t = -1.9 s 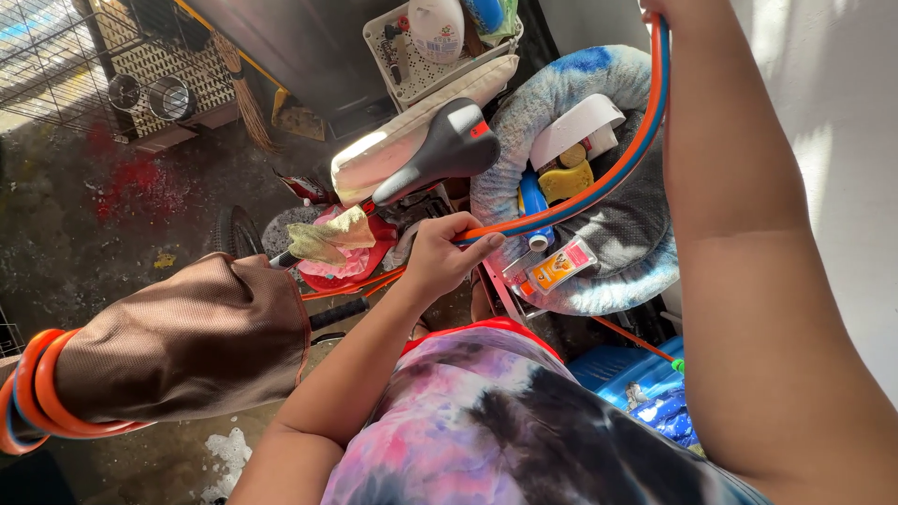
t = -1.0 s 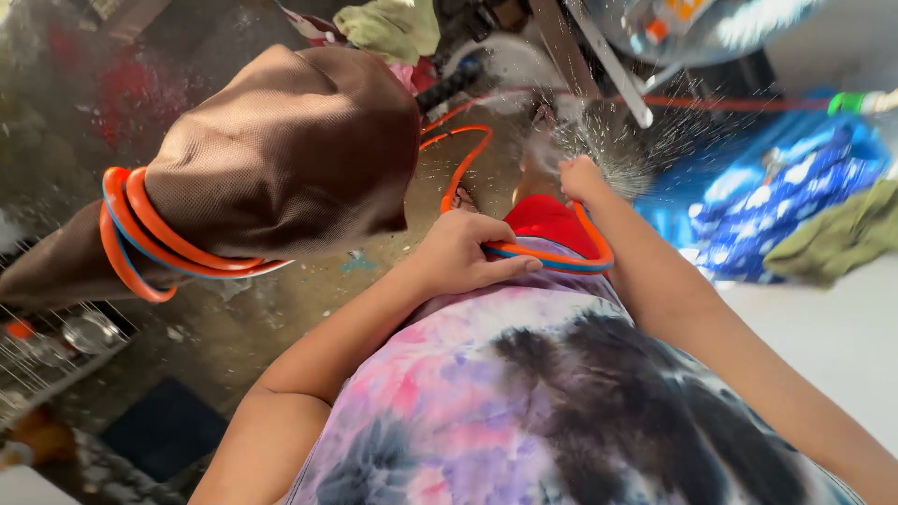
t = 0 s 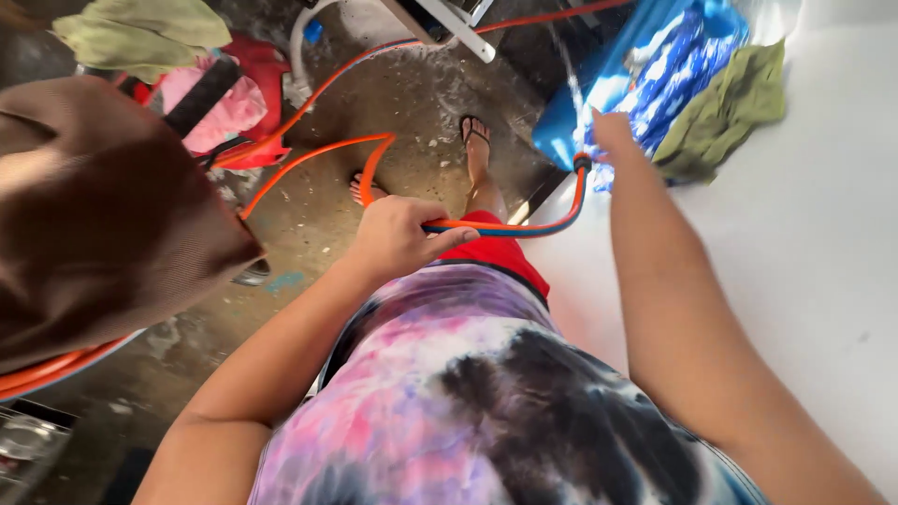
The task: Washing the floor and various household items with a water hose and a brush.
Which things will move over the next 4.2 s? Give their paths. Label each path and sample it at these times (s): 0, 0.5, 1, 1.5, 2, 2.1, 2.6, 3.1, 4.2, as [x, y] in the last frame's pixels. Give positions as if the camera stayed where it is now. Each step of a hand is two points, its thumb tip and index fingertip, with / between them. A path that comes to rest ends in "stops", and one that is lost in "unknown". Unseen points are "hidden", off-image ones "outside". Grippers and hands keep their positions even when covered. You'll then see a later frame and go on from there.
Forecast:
orange and blue water hose: [512, 231] [525, 52] [500, 5] [491, 14] [156, 369] outside outside outside outside
long-handled floor brush: hidden [360, 423] [360, 423] [360, 423] [360, 423] [360, 423] [360, 423] [360, 423] [320, 435]
left hand: [469, 234]/[438, 229] [492, 107]/[473, 119] [470, 78]/[457, 99] [477, 94]/[468, 107] [358, 256]/[353, 252] [299, 301]/[294, 293] outside [193, 327]/[180, 326] [313, 466]/[313, 456]
right hand: [600, 115]/[604, 120] outside outside outside [409, 155]/[402, 129] [343, 168]/[342, 153] outside outside outside

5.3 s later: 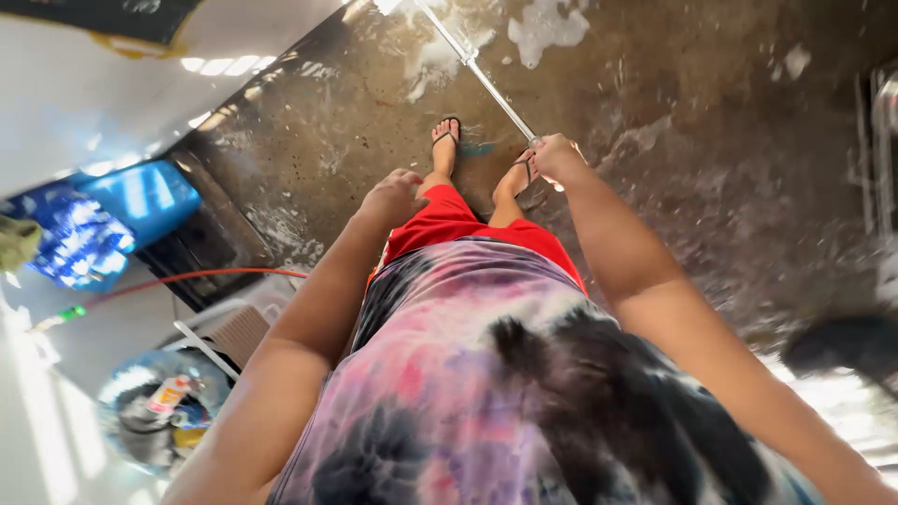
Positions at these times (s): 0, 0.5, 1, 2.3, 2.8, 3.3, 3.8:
long-handled floor brush: [480, 74] [622, 223] [629, 230] [646, 281] [535, 88] [612, 192] [684, 297]
left hand: [429, 198]/[420, 175] [504, 154]/[505, 131] [484, 138]/[479, 122] [433, 90]/[434, 73] [397, 144]/[392, 131] [453, 153]/[448, 134] [555, 153]/[554, 136]
right hand: [540, 146]/[544, 155] [670, 322]/[676, 328] [680, 361]/[679, 363] [640, 386]/[644, 383] [568, 187]/[565, 179] [654, 296]/[660, 284] [694, 409]/[690, 408]

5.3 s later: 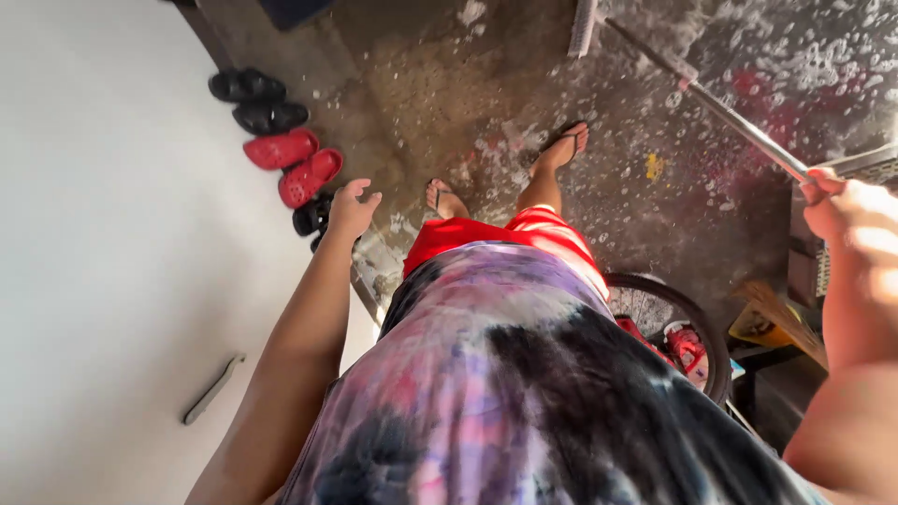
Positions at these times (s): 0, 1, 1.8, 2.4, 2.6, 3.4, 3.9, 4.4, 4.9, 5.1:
long-handled floor brush: [709, 101] outside [817, 259] [768, 298] [773, 270] outside outside outside outside outside
left hand: [378, 195]/[366, 182] [659, 26]/[653, 4] outside outside outside outside outside outside outside outside
right hand: [805, 190]/[816, 180] outside [749, 251]/[740, 245] [756, 262]/[734, 265] [784, 207]/[759, 211] outside outside outside outside outside

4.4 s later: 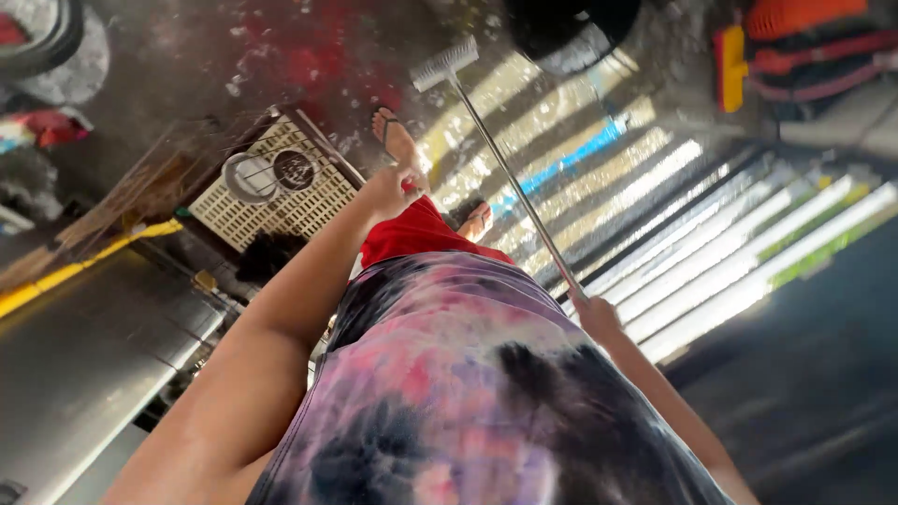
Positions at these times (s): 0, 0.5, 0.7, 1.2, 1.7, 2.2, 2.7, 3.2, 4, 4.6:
long-handled floor brush: [512, 182] outside outside outside outside outside outside outside outside outside
left hand: [418, 195]/[413, 180] [234, 135]/[226, 126] [162, 96]/[159, 91] outside outside outside outside outside outside outside
right hand: [572, 294]/[583, 312] [371, 37]/[381, 35] outside/[362, 3] outside outside outside outside outside outside outside

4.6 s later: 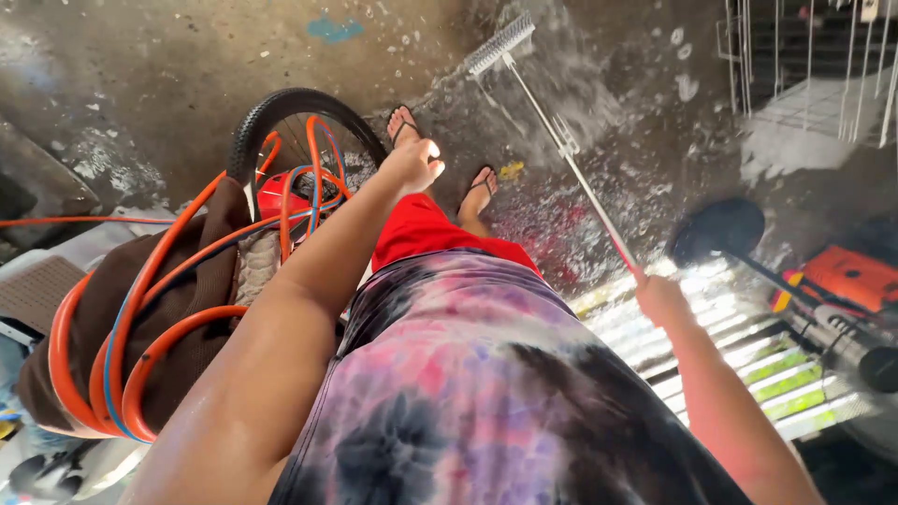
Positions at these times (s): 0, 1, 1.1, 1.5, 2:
long-handled floor brush: [572, 161] [425, 11] [453, 45] [563, 175] outside
left hand: [440, 161]/[433, 149] [378, 115]/[371, 107] [400, 129]/[392, 119] [435, 197]/[431, 181] [392, 169]/[383, 156]
right hand: [637, 267]/[641, 291] [464, 56]/[480, 81] [507, 99]/[525, 131] [636, 283]/[648, 303] [446, 50]/[457, 73]

